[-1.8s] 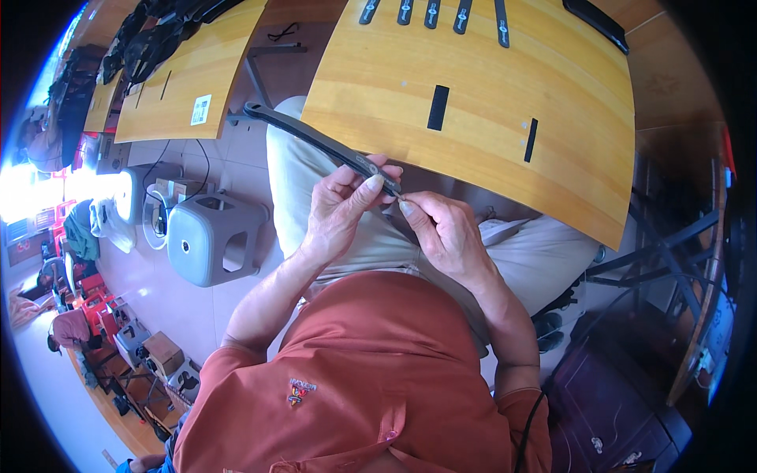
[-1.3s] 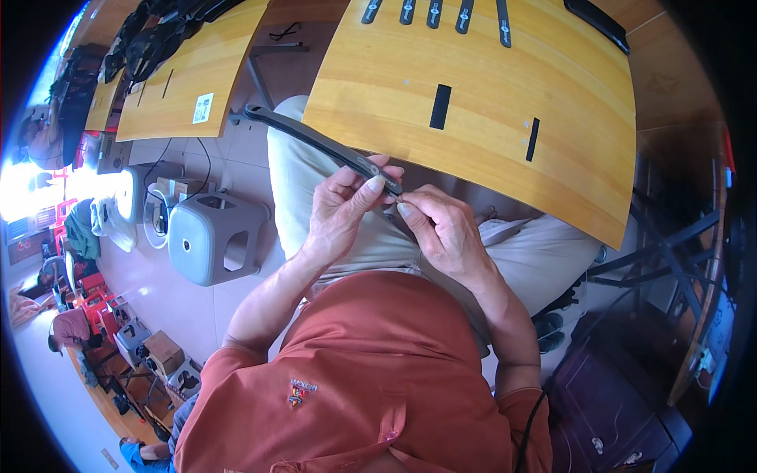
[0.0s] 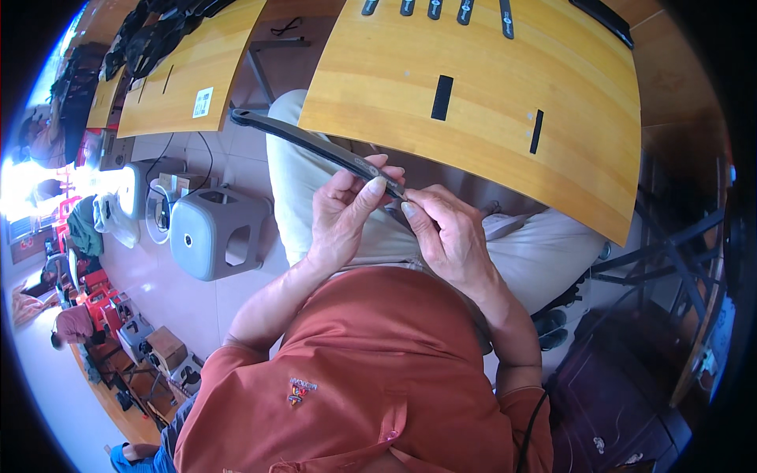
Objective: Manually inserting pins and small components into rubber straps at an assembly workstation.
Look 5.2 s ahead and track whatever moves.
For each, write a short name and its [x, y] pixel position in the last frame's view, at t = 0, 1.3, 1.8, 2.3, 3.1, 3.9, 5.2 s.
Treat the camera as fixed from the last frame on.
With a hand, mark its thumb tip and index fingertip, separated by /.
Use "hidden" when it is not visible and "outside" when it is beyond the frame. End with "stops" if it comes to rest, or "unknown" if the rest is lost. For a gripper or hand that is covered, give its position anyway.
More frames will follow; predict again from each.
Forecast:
stack of black straps: [319, 145] [315, 151] [321, 174] [329, 163] stops
left hand: [374, 182]/[381, 157] [370, 182]/[374, 159] [379, 198]/[380, 174] [376, 193]/[382, 170] [379, 191]/[385, 169] [379, 190]/[385, 169] [382, 197]/[384, 175]
right hand: [409, 205]/[407, 195] [408, 209]/[403, 192] [411, 203]/[408, 189] [415, 213]/[411, 198] [414, 220]/[413, 207] stops

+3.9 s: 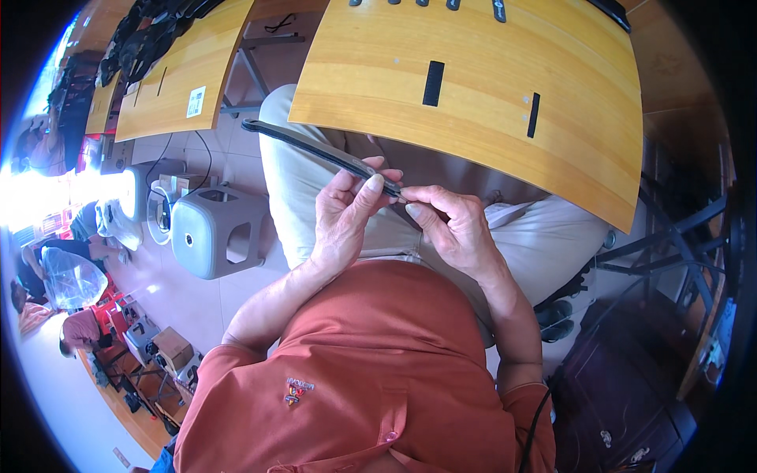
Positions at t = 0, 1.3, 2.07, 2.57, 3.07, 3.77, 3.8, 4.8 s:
stack of black straps: [322, 151] [320, 151] [321, 152] [316, 171] [308, 175] [321, 194] [321, 194] [322, 176]
left hand: [372, 179]/[379, 158] [376, 186]/[379, 165] [377, 186]/[380, 164] [384, 196]/[381, 176] [374, 195]/[371, 177] [382, 205]/[379, 185] [381, 205]/[378, 186] [387, 201]/[391, 187]

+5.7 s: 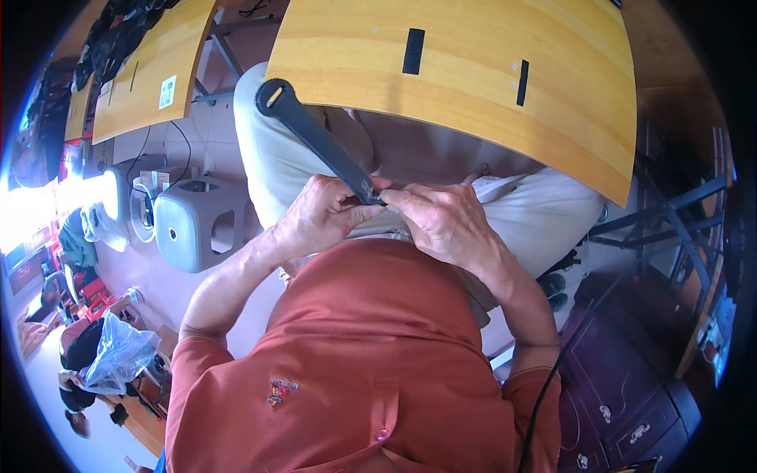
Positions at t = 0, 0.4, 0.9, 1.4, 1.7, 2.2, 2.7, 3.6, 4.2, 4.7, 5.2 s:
stack of black straps: [322, 143] [326, 159] [315, 131] [334, 144] [346, 118] [283, 143] [294, 133] [320, 115] [317, 113] [329, 111] [328, 106]
left hand: [373, 211]/[379, 191] [361, 216]/[383, 194] [375, 200]/[391, 183] [364, 241]/[376, 233] [335, 215]/[353, 206] [278, 218]/[285, 217] [269, 171]/[309, 186] [319, 169]/[354, 161] [327, 162]/[359, 147] [359, 169]/[376, 136] [363, 168]/[370, 127]
right hand: [410, 205]/[391, 193] [407, 219]/[385, 206] [385, 200]/[382, 192] [372, 206]/[376, 201] [362, 219]/[354, 216] unknown

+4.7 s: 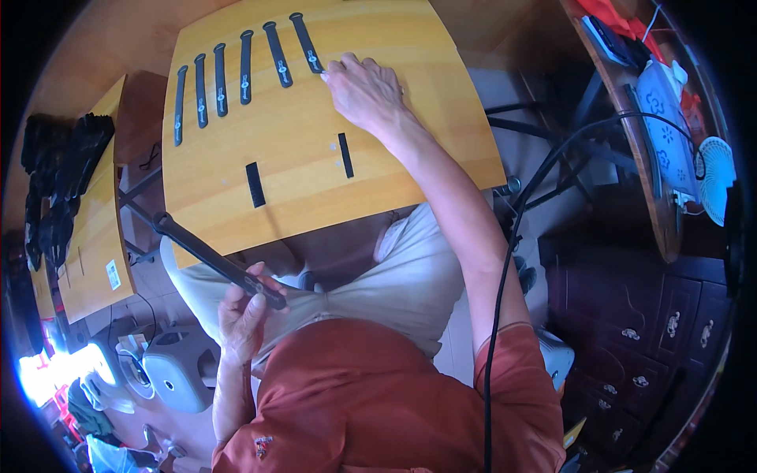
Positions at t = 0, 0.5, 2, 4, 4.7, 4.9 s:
stack of black straps: [220, 264] [218, 261] [197, 260] [211, 299] [217, 292] [227, 301]
black strap with white logo: [306, 44] [308, 65] stops
left hand: [258, 296]/[261, 263] [261, 294]/[255, 258] [253, 281]/[243, 254] [265, 284]/[248, 268] [275, 289]/[264, 274] [279, 289]/[269, 274]
right hand: [330, 77]/[341, 76] [338, 81]/[346, 79] [287, 288]/[281, 277] [288, 277]/[280, 267] [301, 285]/[284, 273] [298, 288]/[287, 274]

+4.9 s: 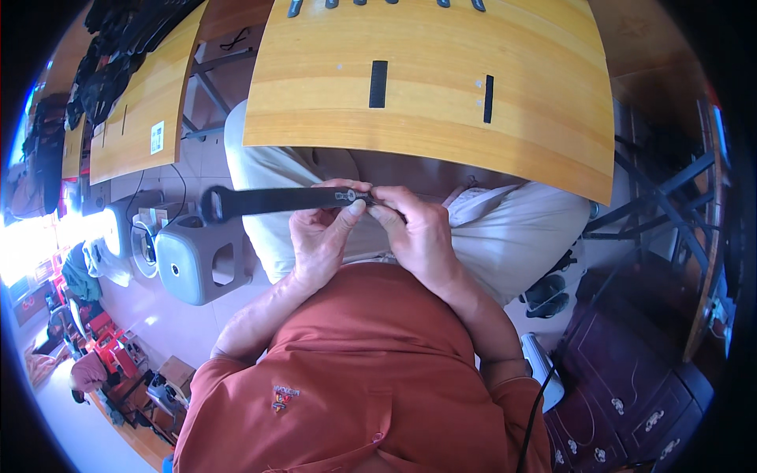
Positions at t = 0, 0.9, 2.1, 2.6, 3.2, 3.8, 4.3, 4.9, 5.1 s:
stack of black straps: [290, 200] [287, 200] [284, 185] [287, 181] [287, 188] [287, 175] [302, 184] [329, 214] [310, 183]
left hand: [359, 207]/[355, 186] [367, 206]/[364, 182] [349, 196]/[346, 170] [350, 198]/[348, 172] [354, 202]/[355, 181] [358, 201]/[360, 178] [351, 229]/[360, 203] [341, 253]/[369, 229] [341, 230]/[355, 210]
right hand: [377, 214]/[374, 195] [386, 204]/[386, 195] [390, 211]/[388, 200] [390, 212]/[389, 201] [390, 214]/[385, 202] [390, 213]/[372, 192] [387, 232]/[366, 215] [383, 251]/[357, 245] [385, 235]/[361, 219]

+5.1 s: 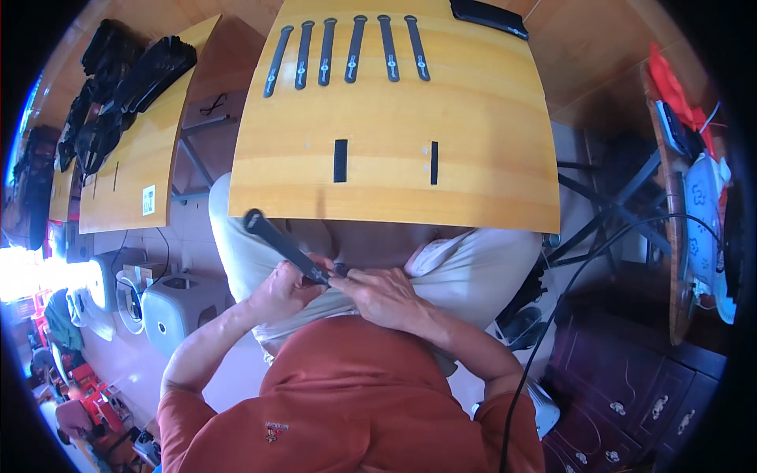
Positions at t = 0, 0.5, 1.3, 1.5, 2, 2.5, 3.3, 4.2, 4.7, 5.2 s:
stack of black straps: [287, 248] [276, 252] [307, 263] [296, 220] [299, 219] [338, 255] [355, 261] [328, 249] [330, 245] [300, 211]
black strap with white logo: hidden hidden hidden hidden hidden [356, 278] [462, 153] [451, 57] stops
left hand: [317, 289]/[328, 270] [340, 268]/[336, 251] [322, 288]/[331, 271] [331, 278]/[337, 260] [339, 285]/[343, 286] [349, 332]/[353, 327] [338, 302]/[352, 299] [310, 274]/[339, 261] [324, 275]/[341, 257] [319, 237]/[323, 216]
right hand: [356, 290]/[333, 278] [360, 272]/[343, 255] [356, 289]/[335, 276] [345, 285]/[338, 270] [348, 280]/[343, 273] [367, 242]/[370, 240] [532, 85]/[524, 98] [455, 97]/[461, 92] [451, 97]/[461, 84] [357, 264]/[364, 243]

